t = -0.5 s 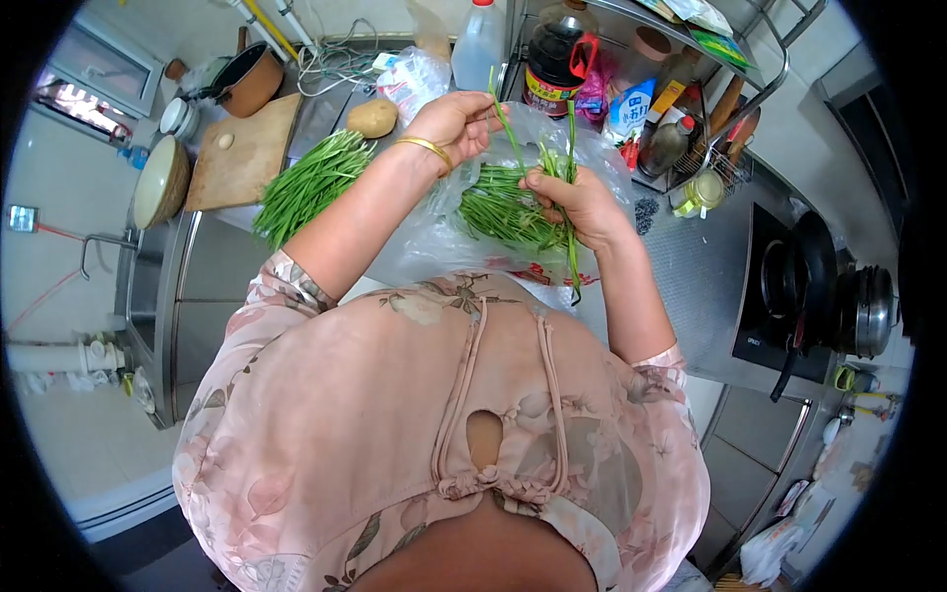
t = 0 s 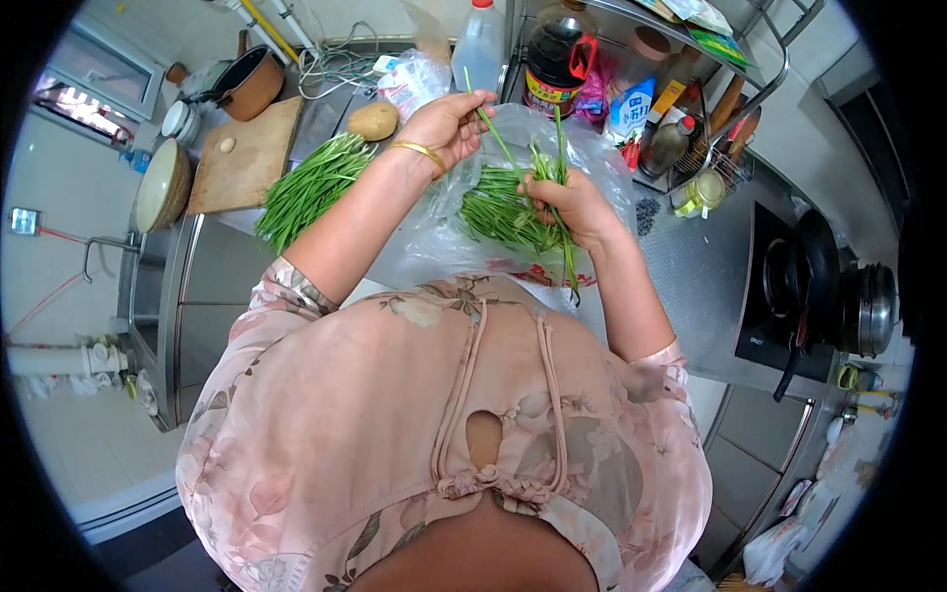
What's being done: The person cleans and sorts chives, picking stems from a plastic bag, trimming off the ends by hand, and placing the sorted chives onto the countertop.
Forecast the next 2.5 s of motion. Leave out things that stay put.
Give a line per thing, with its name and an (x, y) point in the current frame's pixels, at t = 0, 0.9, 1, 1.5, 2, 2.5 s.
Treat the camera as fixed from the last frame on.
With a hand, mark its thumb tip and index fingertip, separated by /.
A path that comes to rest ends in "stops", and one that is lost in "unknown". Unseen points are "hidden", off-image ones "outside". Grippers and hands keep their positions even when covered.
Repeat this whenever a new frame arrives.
handful of wilted chive trimmings: (555, 185) (575, 229) (567, 230) (558, 198) (589, 202) (628, 159)
small bunch of green chives: hidden hidden hidden hidden (528, 198) (527, 144)
left hand: (479, 94)/(490, 98) (310, 155)/(311, 143) (314, 155)/(313, 142) (420, 147)/(428, 137) (531, 208)/(540, 188) (552, 163)/(552, 166)
right hand: (526, 183)/(524, 186) (576, 237)/(577, 229) (573, 236)/(574, 231) (557, 188)/(562, 181) (562, 210)/(565, 213) (591, 158)/(593, 143)

